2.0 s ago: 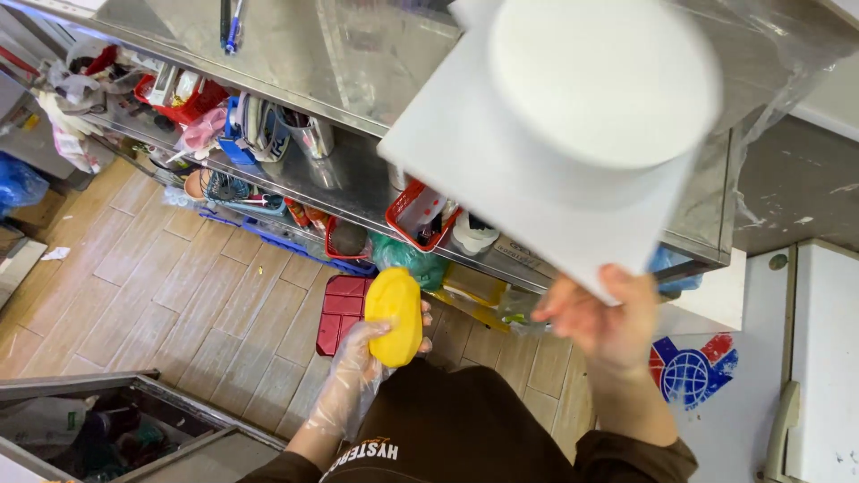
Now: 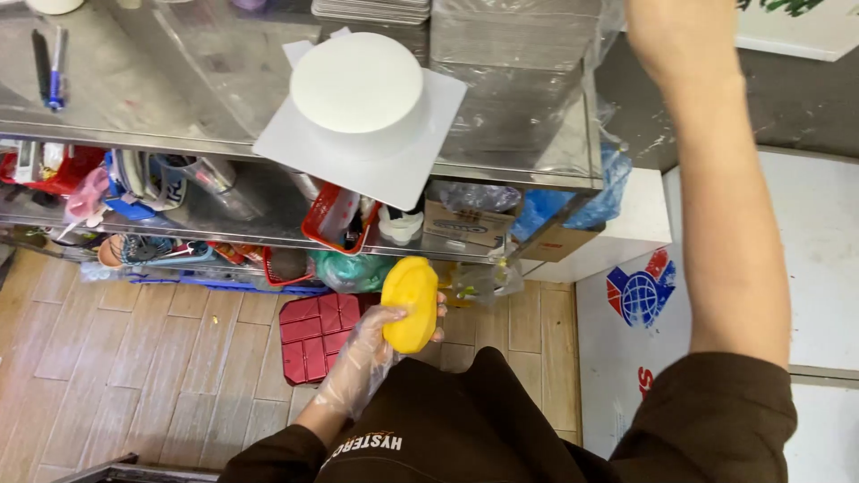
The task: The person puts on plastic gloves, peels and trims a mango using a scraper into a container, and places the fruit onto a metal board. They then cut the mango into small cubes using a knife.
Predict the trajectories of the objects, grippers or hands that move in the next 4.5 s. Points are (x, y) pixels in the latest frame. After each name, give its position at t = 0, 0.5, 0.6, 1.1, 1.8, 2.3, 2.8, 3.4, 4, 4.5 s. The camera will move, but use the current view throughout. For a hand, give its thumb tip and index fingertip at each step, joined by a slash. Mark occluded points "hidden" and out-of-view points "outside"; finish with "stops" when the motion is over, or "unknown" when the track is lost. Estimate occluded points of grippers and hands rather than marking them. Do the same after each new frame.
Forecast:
large peeled mango piece: (409, 305) (472, 295) (473, 296) (541, 336) outside outside outside outside outside outside
square metal board: hidden hidden hidden (851, 151) outside outside outside outside outside outside
left hand: (401, 313)/(430, 282) (465, 303)/(496, 275) (468, 305)/(498, 276) (536, 342)/(569, 326) outside outside outside outside outside outside

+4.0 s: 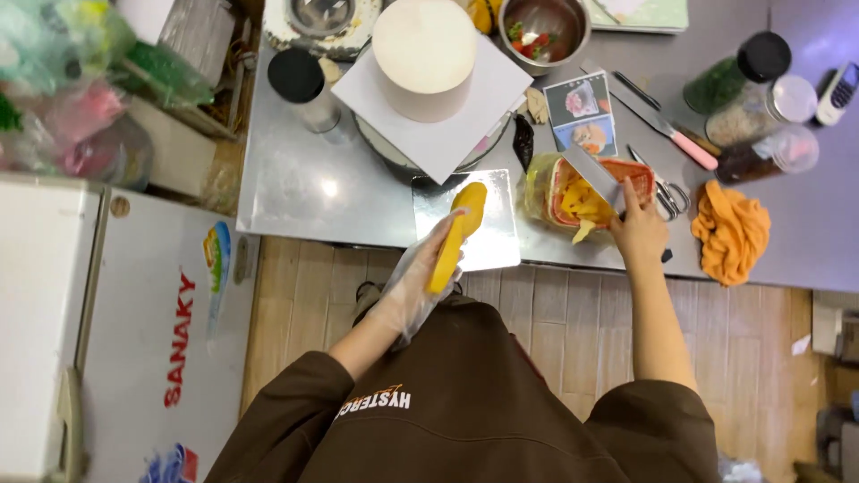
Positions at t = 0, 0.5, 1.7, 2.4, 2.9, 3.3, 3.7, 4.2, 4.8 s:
large peeled mango piece: (447, 255) (464, 234) (479, 249) (467, 252) (425, 250) (428, 252) (426, 240) (430, 229) (439, 263)
black-handled knife: (611, 192) (524, 234) (483, 242) (470, 226) (508, 208) (506, 191) (484, 250) (450, 289) (456, 268)
left hand: (448, 222)/(463, 226) (461, 206)/(466, 196) (474, 219)/(482, 216) (465, 233)/(471, 233) (432, 232)/(447, 234) (439, 249)/(447, 228) (420, 216)/(430, 215) (420, 213)/(424, 202) (433, 221)/(442, 213)
right hand: (618, 219)/(626, 182) (560, 257)/(553, 243) (501, 264)/(509, 258) (490, 247)/(481, 221) (514, 234)/(501, 209) (501, 221)/(520, 183) (502, 273)/(502, 241) (471, 298)/(475, 251) (472, 278)/(473, 233)

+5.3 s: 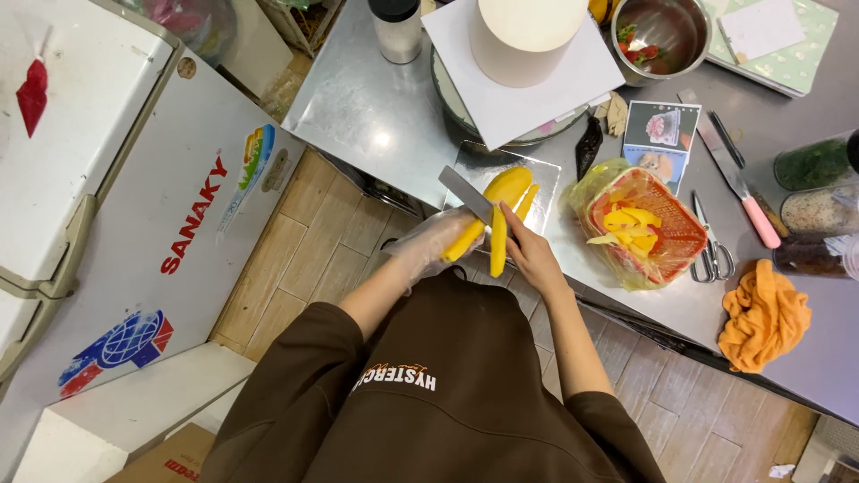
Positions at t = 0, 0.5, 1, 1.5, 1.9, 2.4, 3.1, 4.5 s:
large peeled mango piece: (464, 240) (440, 211) (451, 207) (525, 210) (658, 216) (643, 221) stops
oval mango cheek: (507, 189) (507, 189) (507, 189) (507, 189) (507, 189) (516, 187) (484, 177) (484, 177)
black-handled knife: (485, 211) (552, 195) (558, 182) (574, 261) (596, 299) (568, 271) (529, 242) (523, 235)
mango strip: (526, 203) (526, 203) (526, 203) (526, 203) (526, 203) (526, 203) (512, 207) (504, 211)
mango strip: (498, 241) (535, 227) (544, 219) stops
left hand: (485, 208)/(491, 220) (457, 198)/(457, 190) (467, 209)/(461, 198) (545, 198)/(561, 217) (672, 219)/(675, 196) (502, 207)/(521, 184) (487, 214)/(507, 202) (494, 208)/(505, 197)
right hand: (501, 236)/(503, 199) (548, 227)/(556, 200) (546, 211)/(577, 179) (563, 288)/(597, 271) (575, 325)/(606, 316) (564, 297)/(573, 281) (532, 271)/(537, 256) (525, 267)/(530, 252)

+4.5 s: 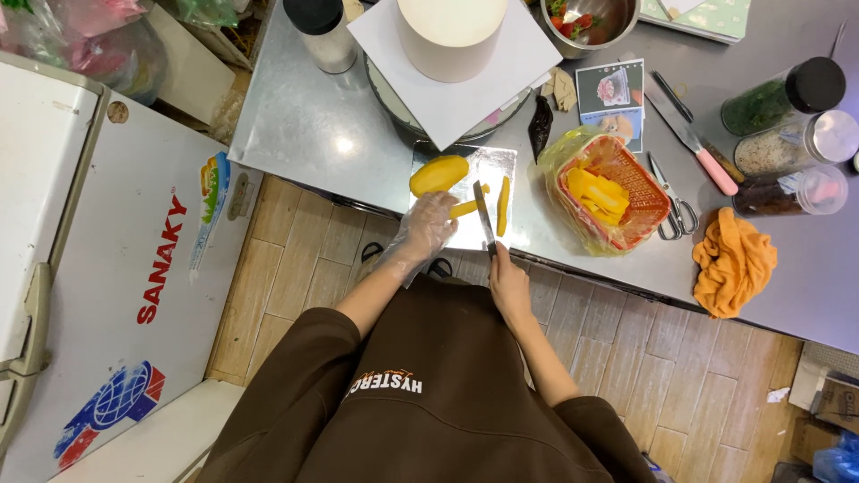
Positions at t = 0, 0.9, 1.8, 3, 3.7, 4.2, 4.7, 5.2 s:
black-handled knife: (487, 228) (482, 234) (482, 238) (477, 235) (475, 237) (475, 241) (475, 234) (530, 251)
left hand: (454, 207)/(464, 193) (453, 215)/(455, 199) (461, 222)/(455, 202) (460, 228)/(450, 202) (457, 227)/(446, 202) (458, 222)/(449, 216) (465, 223)/(457, 200) (501, 216)/(499, 204)
right hand: (494, 259)/(497, 243) (490, 263)/(492, 246) (489, 267)/(493, 252) (486, 264)/(488, 249) (485, 266)/(487, 249) (485, 269)/(487, 254) (484, 259)/(485, 246) (530, 272)/(532, 254)

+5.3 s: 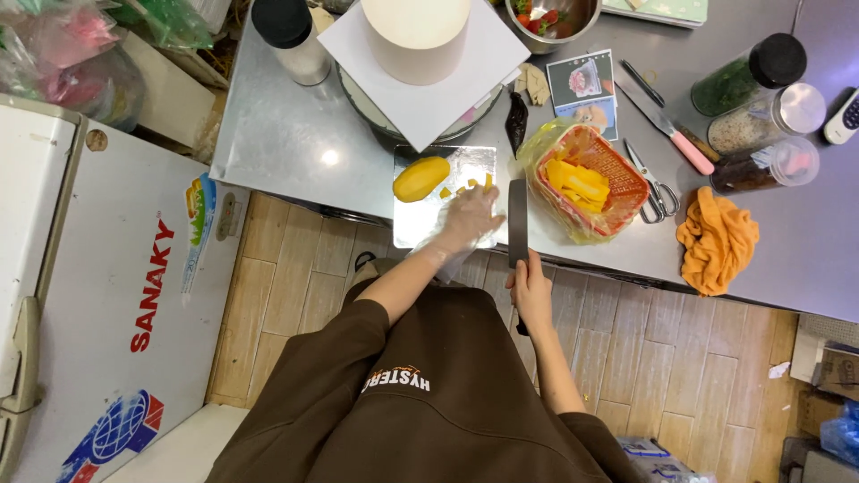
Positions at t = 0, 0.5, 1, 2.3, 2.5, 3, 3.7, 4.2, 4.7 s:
black-handled knife: (518, 241) (509, 244) (479, 229) (463, 238) (474, 238) (473, 241) (506, 257) (502, 260) (509, 270)
mango strip: (489, 192) (462, 165) (439, 211) (440, 218) (439, 217) (451, 210) hidden hidden hidden
left hand: (495, 215)/(490, 196) (465, 191)/(469, 176) (422, 233)/(430, 215) (428, 230)/(427, 224) (430, 226)/(426, 215) (452, 220)/(444, 207) (456, 214)/(449, 195) (446, 213)/(450, 195) (486, 210)/(483, 209)
right hand: (520, 262)/(520, 246) (512, 264)/(512, 248) (489, 244)/(489, 230) (474, 262)/(474, 249) (484, 265)/(485, 251) (484, 267)/(484, 254) (509, 283)/(520, 263) (506, 288)/(518, 269) (510, 295)/(523, 277)

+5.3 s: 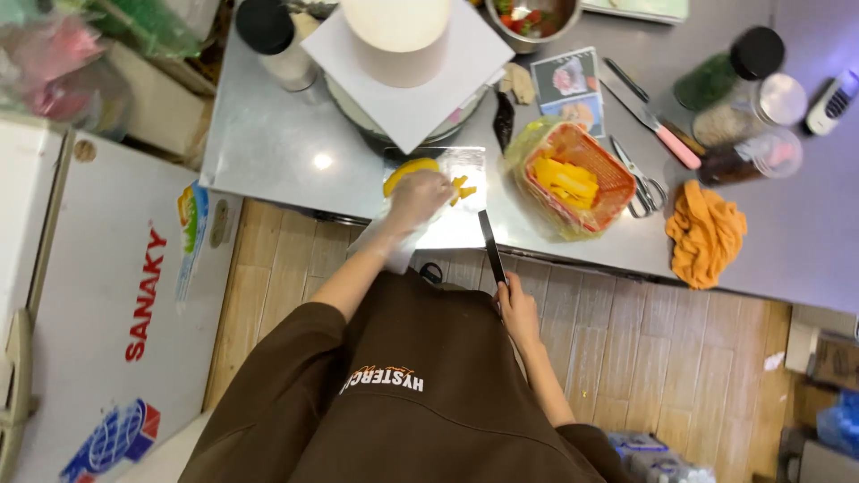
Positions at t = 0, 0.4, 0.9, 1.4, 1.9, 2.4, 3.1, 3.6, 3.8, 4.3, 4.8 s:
black-handled knife: (494, 258) (460, 236) (451, 238) (449, 237) (455, 236) (456, 237) (454, 231) (447, 229) (450, 238) stops
left hand: (457, 191)/(450, 190) (415, 228)/(410, 224) (415, 227)/(412, 225) (417, 226)/(408, 227) (423, 220)/(415, 217) (431, 219)/(426, 208) (428, 222)/(416, 204) (422, 222)/(415, 219) (424, 221)/(414, 221) (430, 221)/(419, 207) (416, 225)/(414, 223)
right hand: (501, 284)/(503, 273) (475, 261)/(474, 250) (463, 262)/(467, 256) (461, 260)/(466, 256) (466, 261)/(470, 252) (466, 262)/(470, 253) (464, 257)/(467, 250) (458, 253)/(463, 250) (462, 262)/(465, 255) stops

